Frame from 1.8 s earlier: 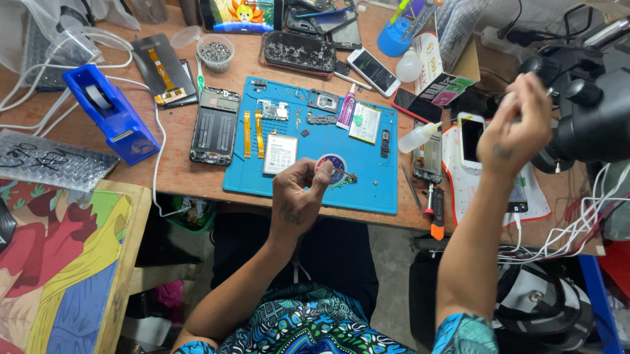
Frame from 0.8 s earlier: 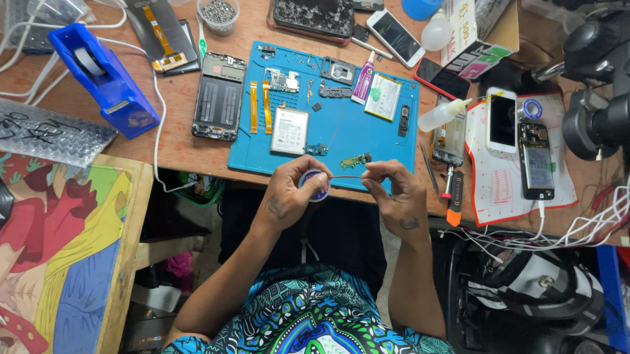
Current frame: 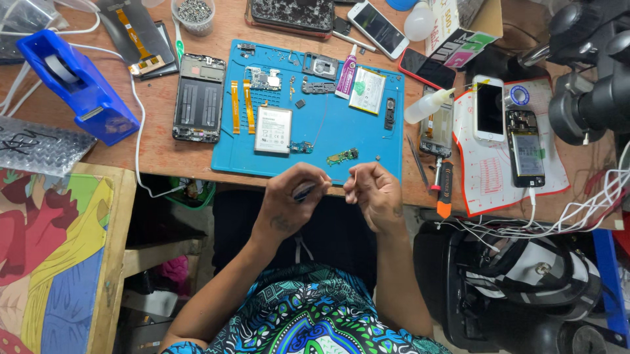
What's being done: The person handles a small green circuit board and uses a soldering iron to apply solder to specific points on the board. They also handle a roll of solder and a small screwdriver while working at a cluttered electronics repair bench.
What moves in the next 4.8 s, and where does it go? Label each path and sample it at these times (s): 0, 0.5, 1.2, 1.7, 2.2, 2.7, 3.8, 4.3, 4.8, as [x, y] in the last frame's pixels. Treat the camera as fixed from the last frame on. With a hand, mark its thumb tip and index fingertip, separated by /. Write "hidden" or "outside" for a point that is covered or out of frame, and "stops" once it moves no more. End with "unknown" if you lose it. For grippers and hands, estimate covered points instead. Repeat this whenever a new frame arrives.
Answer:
small blue and white solder wick spool: [304, 191] [314, 194] [329, 191] [307, 182] [295, 178] [302, 178] [299, 178] [309, 172] [320, 167]
gray soldering iron: hidden hidden hidden hidden hidden hidden hidden [419, 176] [408, 159]
left hand: [328, 186]/[322, 180] [344, 193]/[335, 177] [351, 189]/[354, 184] [328, 174]/[326, 171] [314, 164]/[309, 159] [320, 165]/[318, 160] [321, 170]/[321, 165] [327, 165]/[330, 159] [333, 161]/[335, 157]
right hand: [364, 172]/[354, 174] [354, 186]/[354, 183] [364, 191]/[361, 188] [581, 202]/[571, 200] [624, 32]/[629, 24] [624, 24]/outside outside [422, 181]/[425, 166] [399, 160]/[406, 142]

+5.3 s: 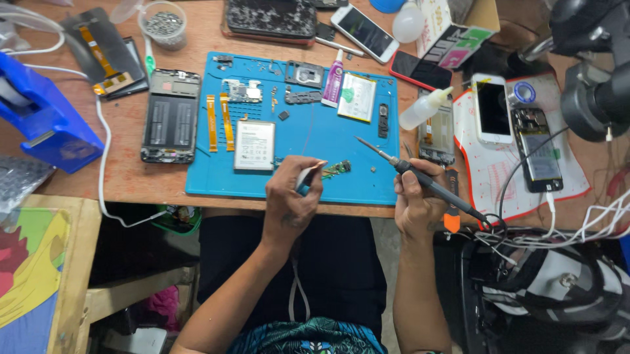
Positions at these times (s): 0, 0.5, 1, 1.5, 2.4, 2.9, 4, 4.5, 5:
small blue and white solder wick spool: [306, 178] [307, 179] [314, 178] [317, 180] [318, 179] [319, 179] [319, 178] [319, 182] [323, 188]
gray soldering iron: [421, 177] [425, 196] [424, 196] [424, 196] [422, 192] [421, 193] stops
left hand: [319, 170]/[320, 163] [324, 174]/[321, 165] [328, 174]/[326, 162] [331, 180]/[332, 158] [328, 181]/[330, 153] [329, 182]/[332, 153] [329, 179]/[332, 151] [327, 183]/[332, 164] [334, 185]/[337, 172]
right hand: [409, 174]/[415, 164] [404, 185]/[413, 183] [408, 184]/[412, 187] [407, 183]/[414, 184] [405, 181]/[411, 186] [400, 182]/[407, 185] stops

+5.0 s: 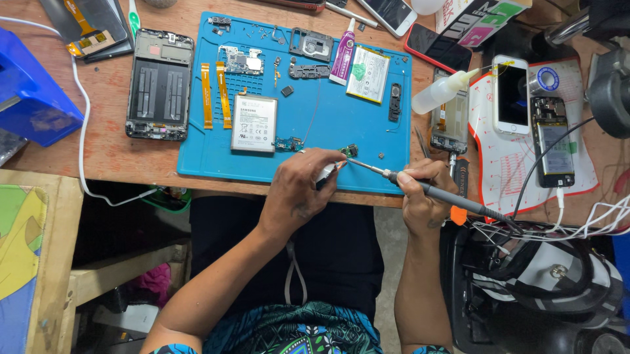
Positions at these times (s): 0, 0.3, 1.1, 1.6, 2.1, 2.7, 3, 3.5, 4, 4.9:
left hand: [338, 172]/[341, 158] [339, 173]/[342, 158] [333, 169]/[336, 150] [331, 172]/[336, 153] [332, 170]/[336, 151] stops

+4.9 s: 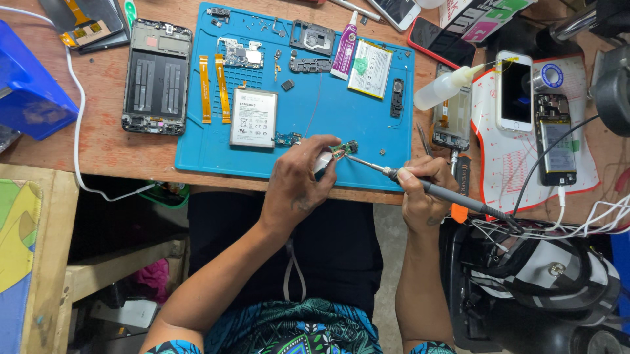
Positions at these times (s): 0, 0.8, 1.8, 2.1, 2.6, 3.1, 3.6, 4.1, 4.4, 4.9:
right hand: [405, 170]/[413, 175] [419, 172]/[430, 175] [407, 171]/[416, 175] [406, 170]/[413, 173] stops

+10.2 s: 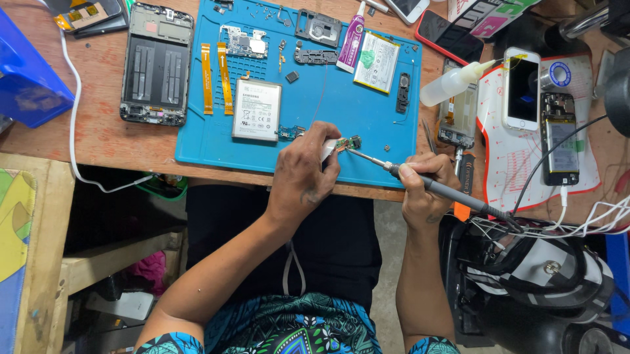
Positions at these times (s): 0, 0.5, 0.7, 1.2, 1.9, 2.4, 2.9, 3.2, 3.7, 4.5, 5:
small blue and white solder wick spool: [328, 150] [328, 150] [327, 150] [327, 150] [326, 150] [325, 149] [323, 149] [324, 149] [312, 149] [321, 151] [323, 150]
right hand: [407, 166]/[414, 171] [406, 166]/[414, 171] [407, 166]/[413, 170] [405, 166]/[414, 170] [404, 165]/[412, 170] [403, 165]/[411, 170] [404, 165]/[412, 170] [404, 165]/[412, 170] [421, 170]/[430, 176] [407, 172]/[416, 174] [404, 170]/[412, 173]

